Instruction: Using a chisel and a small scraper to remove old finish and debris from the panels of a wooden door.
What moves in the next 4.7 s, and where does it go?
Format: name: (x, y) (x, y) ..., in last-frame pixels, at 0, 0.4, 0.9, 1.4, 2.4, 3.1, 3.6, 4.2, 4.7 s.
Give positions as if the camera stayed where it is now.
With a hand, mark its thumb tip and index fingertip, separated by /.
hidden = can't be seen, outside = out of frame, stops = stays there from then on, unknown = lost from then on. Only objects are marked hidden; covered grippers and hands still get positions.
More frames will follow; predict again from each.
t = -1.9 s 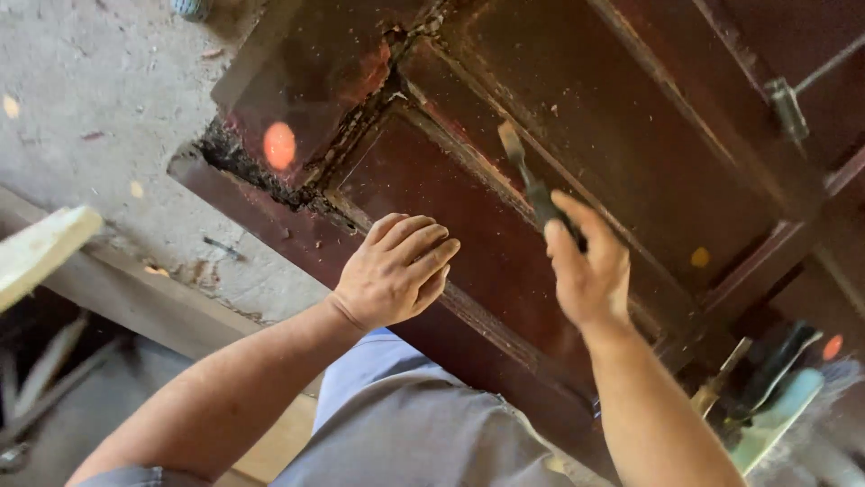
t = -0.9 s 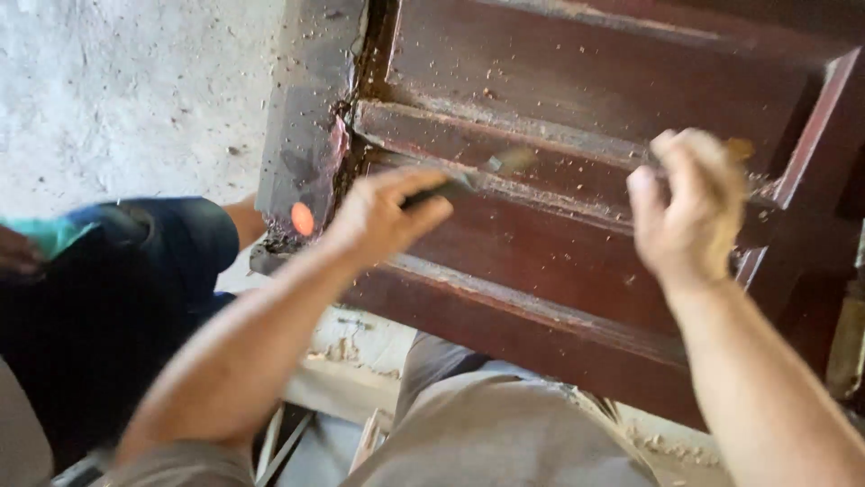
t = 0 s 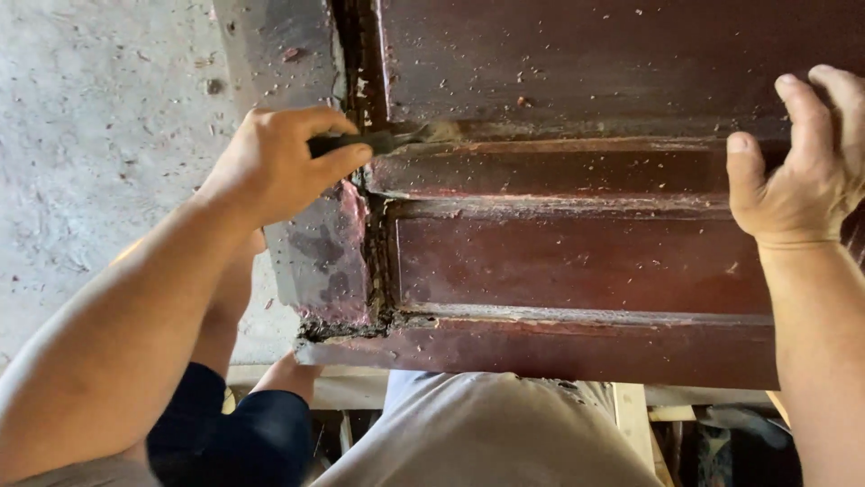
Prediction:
chisel with black handle: (378, 141) (417, 132) (481, 137) (557, 134) (559, 139) (598, 172) (564, 158) (709, 141) (786, 141)
left hand: (364, 156)/(353, 136) (409, 148)/(401, 134) (472, 150)/(449, 124) (549, 148)/(524, 134) (552, 158)/(529, 136) (611, 194)/(555, 157) (573, 181)/(526, 151) (710, 156)/(664, 152) (794, 152)/(737, 153)
right hand: (742, 134)/(783, 83) (748, 130)/(793, 69) (752, 140)/(797, 74) (763, 139)/(811, 73) (776, 135)/(824, 73) outside outside (854, 203)/outside (852, 203)/outside

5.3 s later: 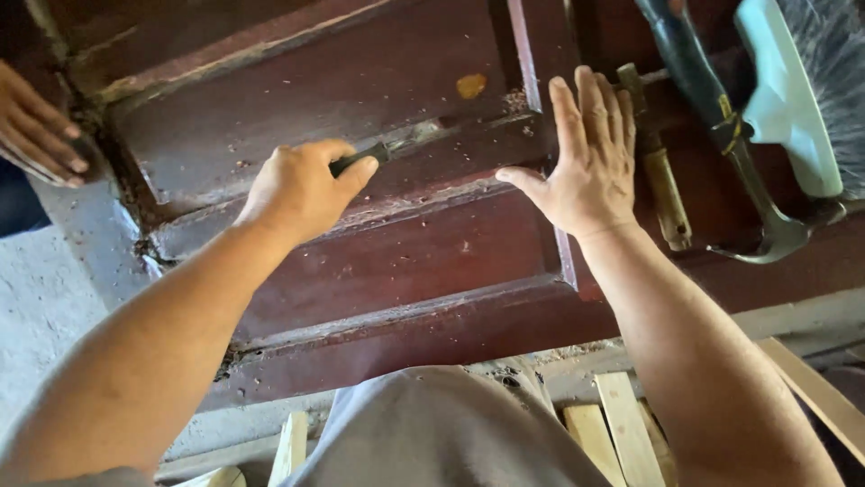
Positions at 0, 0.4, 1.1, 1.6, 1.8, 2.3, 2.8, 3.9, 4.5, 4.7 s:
chisel with black handle: (378, 153) (370, 150) (289, 175) (353, 157) (386, 144) (463, 122) (158, 248) (383, 264) (436, 146) (370, 165)
left hand: (372, 159)/(352, 158) (365, 161)/(359, 162) (282, 189)/(282, 181) (345, 171)/(341, 176) (379, 154)/(367, 168) (450, 130)/(430, 144) (153, 265)/(133, 252) (373, 323)/(372, 284) (324, 297)/(314, 279) (321, 296)/(311, 278)
right hand: (502, 175)/(559, 78) (502, 175)/(556, 80) (497, 171)/(549, 86) (498, 171)/(550, 88) (496, 171)/(550, 86) (498, 171)/(560, 83) (503, 177)/(556, 85) (404, 286)/(391, 252) (458, 157)/(442, 135) (390, 169)/(378, 155)

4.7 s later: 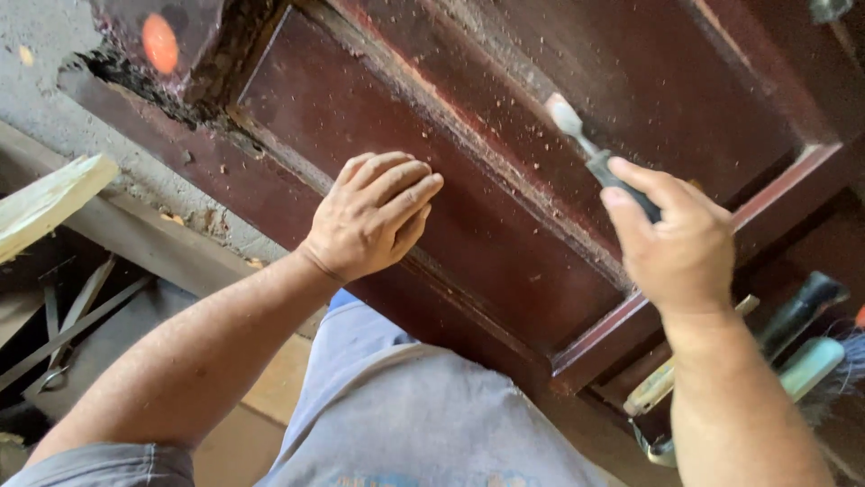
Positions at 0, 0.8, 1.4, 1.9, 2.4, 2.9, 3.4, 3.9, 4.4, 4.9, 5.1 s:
chisel with black handle: (599, 162) (542, 117) (441, 22) outside outside outside (418, 24) (471, 69) (461, 36) outside (406, 0)
left hand: (428, 201)/(441, 178) (408, 202)/(418, 182) (391, 210)/(405, 191) (381, 209)/(392, 192) (377, 213)/(388, 198) (372, 214)/(381, 200) (372, 215)/(380, 203) (369, 218)/(378, 210) (390, 224)/(397, 215) stops
right hand: (612, 190)/(617, 167) (554, 143)/(560, 117) (454, 43)/(458, 15) (408, 10)/outside (406, 26)/outside (403, 25)/outside (435, 53)/(443, 18) (485, 100)/(496, 66) (476, 67)/(487, 33) (416, 23)/outside (421, 28)/outside

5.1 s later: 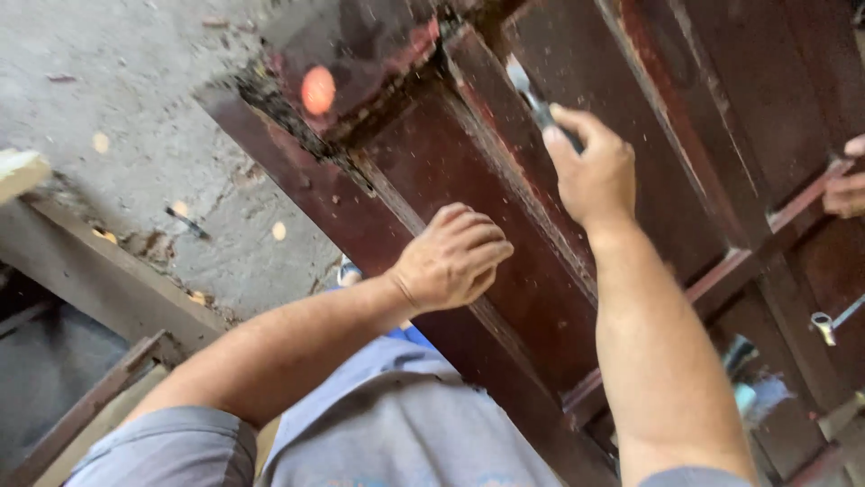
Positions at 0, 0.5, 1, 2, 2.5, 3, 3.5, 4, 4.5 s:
chisel with black handle: (541, 111) (534, 99) (526, 84) (538, 107) (599, 287) (505, 297) (354, 300) (162, 92) outside
left hand: (497, 260)/(508, 253) (494, 254)/(502, 248) (494, 251)/(501, 246) (494, 252)/(501, 250) (498, 267)/(503, 266) (509, 339)/(511, 298) (355, 327)/(362, 277) (121, 108)/(160, 107) outside
right hand: (552, 131)/(555, 109) (545, 118)/(546, 95) (534, 106)/(536, 83) (542, 126)/(548, 107) (602, 318)/(617, 296) (488, 365)/(509, 309) (590, 224)/(607, 202) (586, 167)/(610, 167) (588, 168)/(616, 164)

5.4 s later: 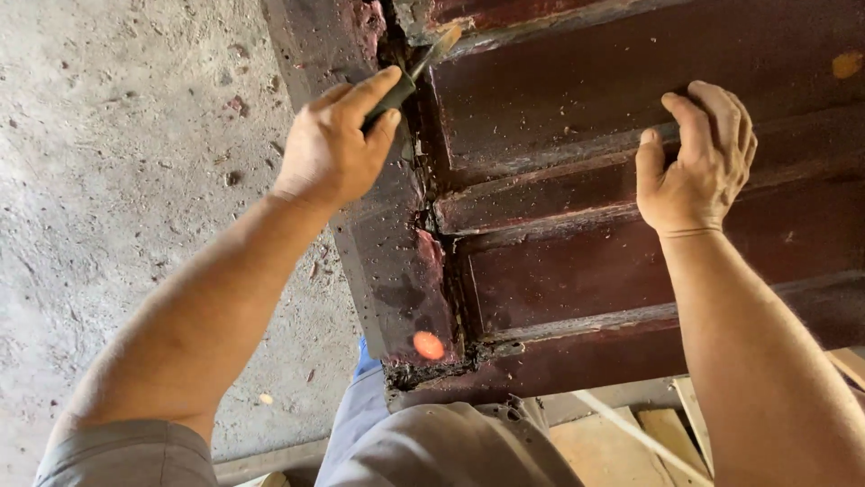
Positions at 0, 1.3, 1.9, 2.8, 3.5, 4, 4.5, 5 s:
chisel with black handle: (406, 84) (432, 50) (449, 58) (403, 342) (401, 420) (369, 421) (518, 409) (528, 435)
left hand: (394, 112)/(390, 72) (415, 73)/(426, 39) (434, 85)/(447, 40) (397, 375)/(392, 339) (403, 454)/(390, 414) (371, 455)/(359, 415) (528, 444)/(513, 413) (546, 472)/(517, 437)
right hand: (652, 133)/(666, 102) (650, 128)/(665, 101) (650, 134)/(667, 105) (654, 139)/(677, 120) (551, 238)/(560, 197) (535, 398)/(524, 368) outside outside

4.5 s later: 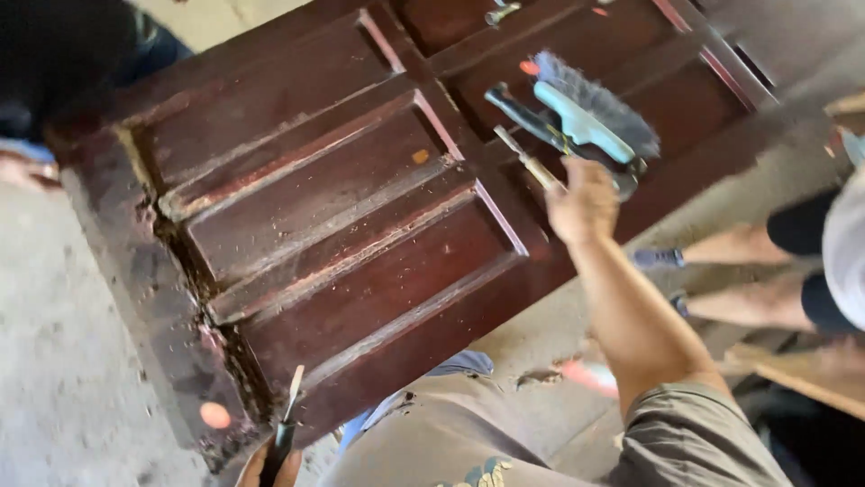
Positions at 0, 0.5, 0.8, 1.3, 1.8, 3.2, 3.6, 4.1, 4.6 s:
chisel with black handle: (285, 427) (297, 448) outside outside outside outside outside outside outside
claw hammer with dark grip: (554, 137) (560, 128) (435, 197) outside outside hidden outside outside outside
left hand: (297, 455)/(286, 435) (309, 473)/(296, 457) outside outside outside outside outside outside outside
right hand: (555, 184)/(566, 159) (588, 170)/(594, 158) (441, 268)/(439, 261) outside outside (23, 285)/(43, 295) outside (3, 203)/(23, 207) outside

